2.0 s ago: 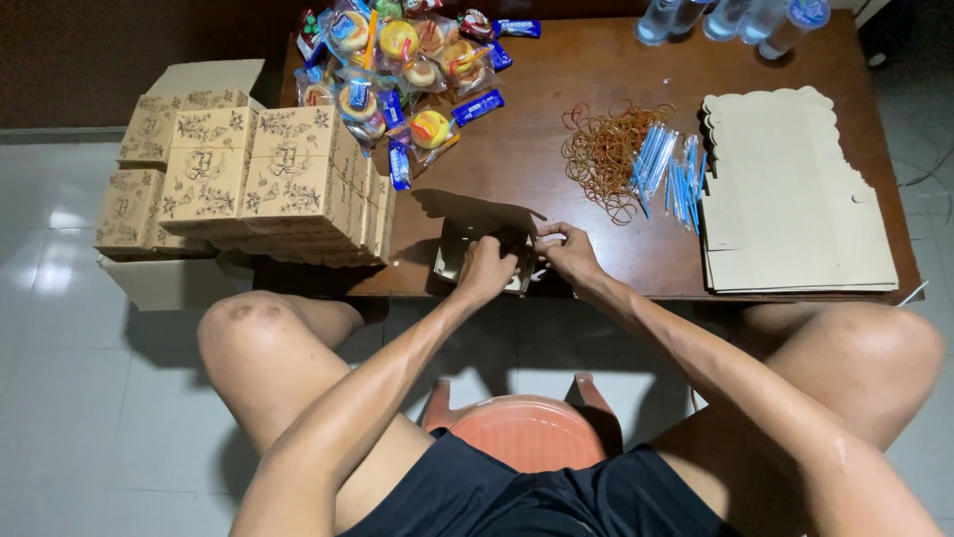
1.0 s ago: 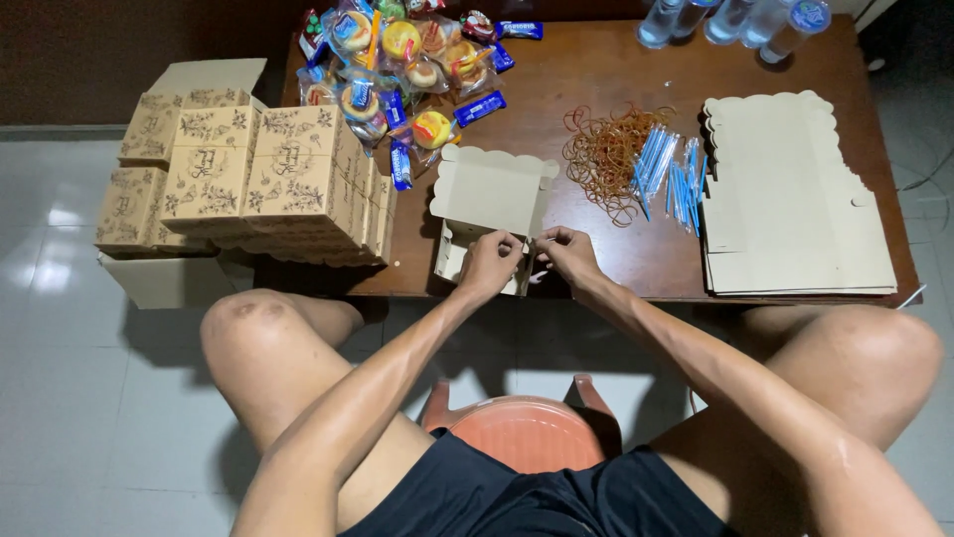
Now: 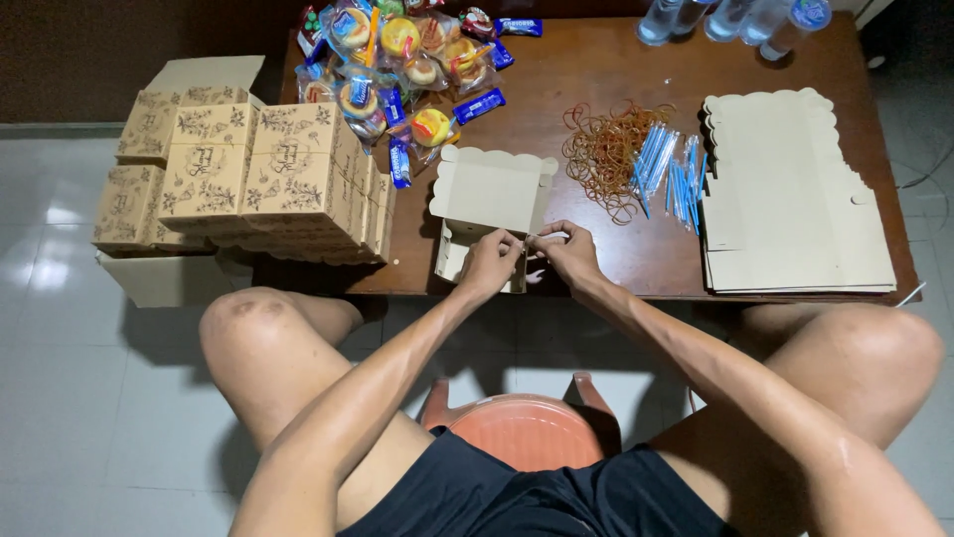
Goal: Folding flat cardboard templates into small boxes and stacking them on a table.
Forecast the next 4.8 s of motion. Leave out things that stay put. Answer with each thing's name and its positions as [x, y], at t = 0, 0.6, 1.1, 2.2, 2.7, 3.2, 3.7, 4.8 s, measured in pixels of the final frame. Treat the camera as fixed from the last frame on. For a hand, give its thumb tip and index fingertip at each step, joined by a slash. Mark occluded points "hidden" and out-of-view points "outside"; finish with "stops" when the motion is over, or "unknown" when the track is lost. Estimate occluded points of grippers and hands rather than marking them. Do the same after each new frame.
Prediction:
small brown cardboard box with scalloped lid: [487, 222] [486, 222] [489, 222] [504, 229] [538, 220] [546, 230] [537, 248] [526, 248]
left hand: [519, 247]/[521, 249] [523, 250]/[512, 244] [521, 254]/[525, 244] [477, 201]/[427, 175] [509, 228]/[488, 191] [501, 292]/[485, 238] [493, 231]/[485, 204] [501, 229]/[504, 213]
right hand: [526, 243]/[535, 236] [530, 238]/[536, 237] [532, 238]/[533, 241] [540, 231]/[555, 205] [564, 196]/[585, 176] [588, 211]/[584, 187] [595, 224]/[584, 227] [527, 231]/[526, 207]

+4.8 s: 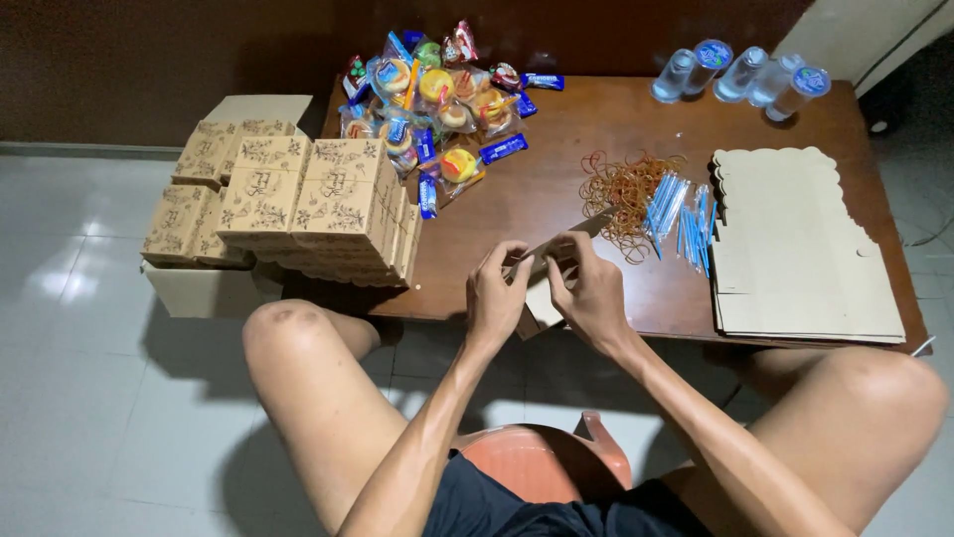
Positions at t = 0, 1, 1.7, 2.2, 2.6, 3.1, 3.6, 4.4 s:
right hand: [549, 264]/[549, 242] [547, 255]/[539, 243] [546, 260]/[552, 253] [534, 262]/[539, 255] [532, 263]/[532, 253] [529, 264]/[532, 254] [536, 261]/[539, 253] [538, 259]/[537, 253]

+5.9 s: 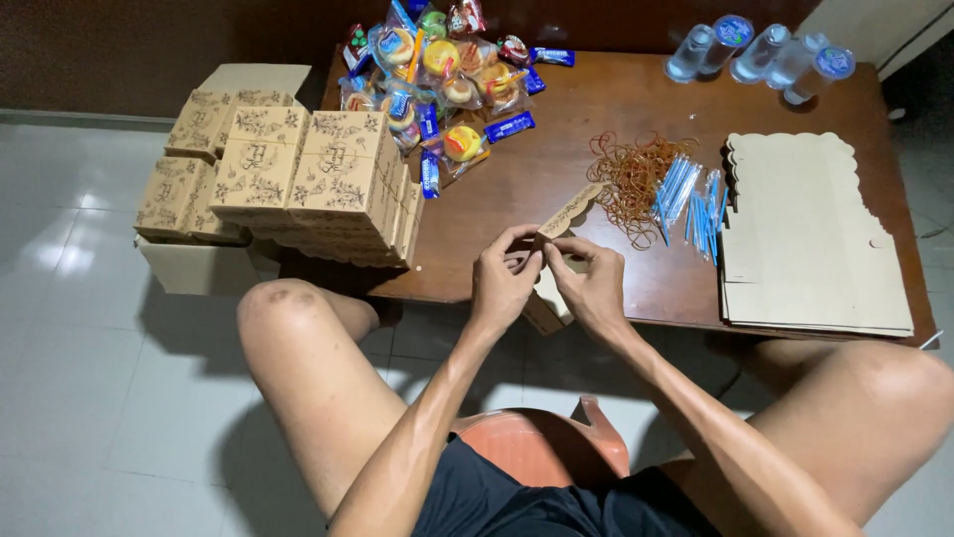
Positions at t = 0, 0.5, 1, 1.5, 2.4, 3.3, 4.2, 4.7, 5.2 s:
left hand: [541, 255]/[541, 229] [529, 250]/[523, 220] [522, 242]/[494, 204] [552, 255]/[549, 258] [535, 252]/[530, 246] [544, 252]/[540, 243] [536, 254]/[533, 248] stops
right hand: [547, 248]/[541, 247] [593, 220]/[602, 217] [606, 214]/[602, 195] [565, 242]/[556, 238] [548, 252]/[551, 247] [549, 249]/[553, 243] [546, 255]/[539, 249] stops

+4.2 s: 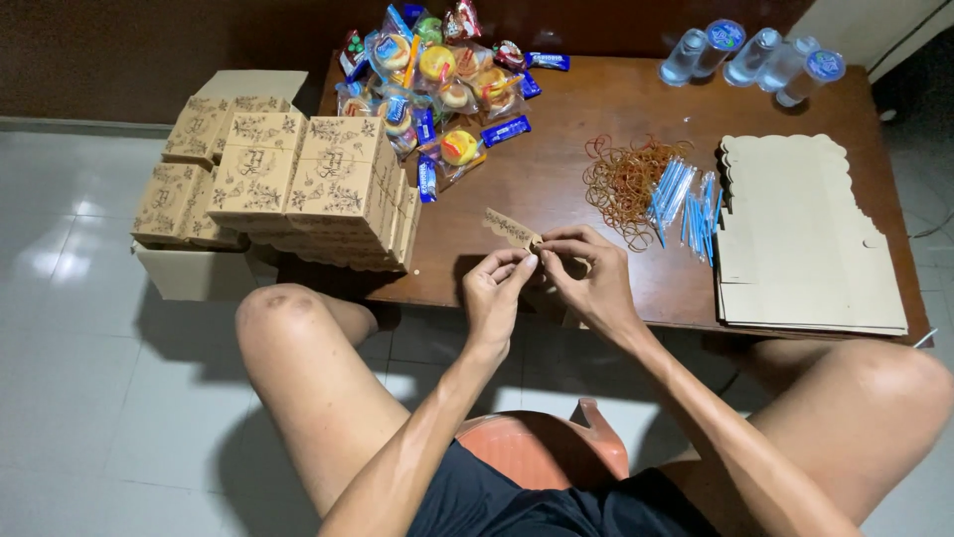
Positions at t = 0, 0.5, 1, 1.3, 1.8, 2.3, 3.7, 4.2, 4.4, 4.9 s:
small brown cardboard box with scalloped lid: [544, 272] [544, 273] [546, 275] [546, 274] [547, 274] [546, 273] [548, 271] [545, 270] [549, 269] [567, 259]
left hand: [533, 257]/[529, 251] [529, 256]/[529, 249] [532, 261]/[533, 253] [530, 263]/[532, 257] [533, 260]/[536, 254] [539, 257]/[542, 253] [529, 259]/[533, 254] [535, 255]/[536, 255] [543, 256]/[542, 253] [585, 311]/[559, 279]
right hand: [542, 257]/[535, 252] [542, 258]/[537, 253] [543, 259]/[540, 257] [538, 270]/[538, 258] [546, 264]/[545, 257] [549, 266]/[543, 257] [540, 267]/[540, 244] [537, 281]/[535, 241] [543, 280]/[541, 230] [585, 234]/[582, 205]

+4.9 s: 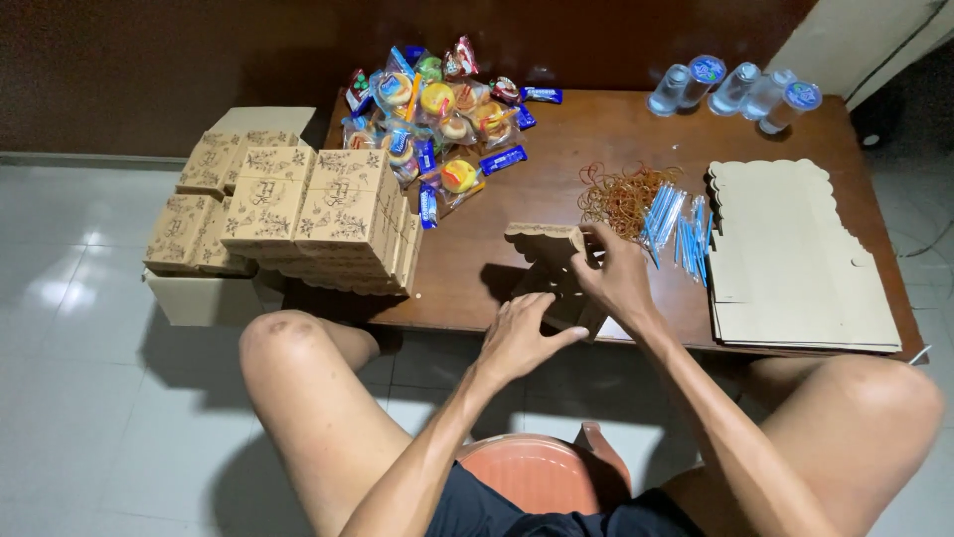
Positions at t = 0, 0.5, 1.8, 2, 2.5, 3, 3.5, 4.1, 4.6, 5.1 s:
small brown cardboard box with scalloped lid: [560, 279] [569, 277] [551, 274] [553, 266] [551, 259] [553, 252] [554, 276] [560, 315] [556, 321] [559, 325]
sealed plastic water cup with blue lid: [792, 107] [792, 107] [792, 107] [792, 107] [792, 107] [792, 107] [792, 107] [792, 107] [882, 113] [845, 142]
left hand: [580, 329]/[554, 299] [538, 332]/[542, 328] [525, 325]/[538, 313] [526, 324]/[539, 312] [536, 315]/[545, 300] [546, 285]/[549, 249] [527, 342]/[511, 318] [519, 375]/[505, 354] stops
right hand: [578, 256]/[575, 228] [611, 237]/[613, 229] [573, 277]/[584, 258] [574, 275]/[587, 240] [571, 257]/[584, 212] [632, 235]/[630, 212] [791, 189]/[821, 154] [838, 172]/[904, 128] [848, 163]/[900, 136] [816, 189]/[859, 141]

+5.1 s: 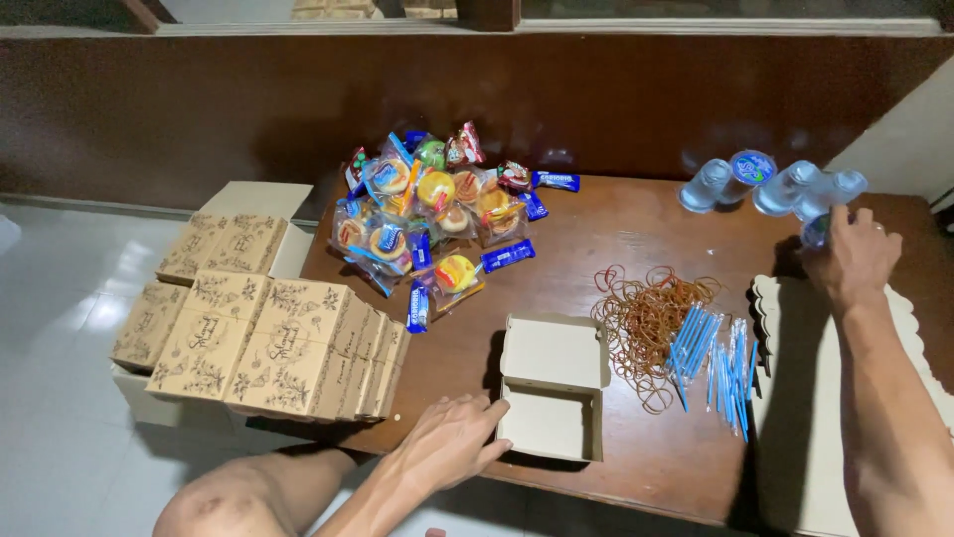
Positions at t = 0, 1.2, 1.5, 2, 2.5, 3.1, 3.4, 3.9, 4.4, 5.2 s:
small brown cardboard box with scalloped lid: [553, 388] [527, 350] [530, 332] [527, 322] [529, 321] [528, 318] [529, 318] [528, 320] [531, 319] [533, 315]
sealed plastic water cup with blue lid: [818, 231] [562, 368] [540, 351] [535, 344] [530, 340] stops
left hand: [507, 443]/[493, 419] [508, 430]/[501, 398] [512, 413]/[506, 381] [515, 413]/[509, 377] [515, 413]/[509, 374] [512, 411]/[507, 375] [512, 410]/[508, 375] [514, 413]/[521, 366] [510, 411]/[512, 368] [480, 302]/[460, 295]
right hand: [799, 253]/[836, 210] [576, 382]/[573, 336] [557, 366]/[548, 322] [555, 360]/[546, 318] [557, 348]/[549, 320] [553, 356]/[547, 329] [559, 348]/[553, 322] [558, 347]/[539, 302] [552, 352]/[541, 305] [562, 315]/[540, 298]

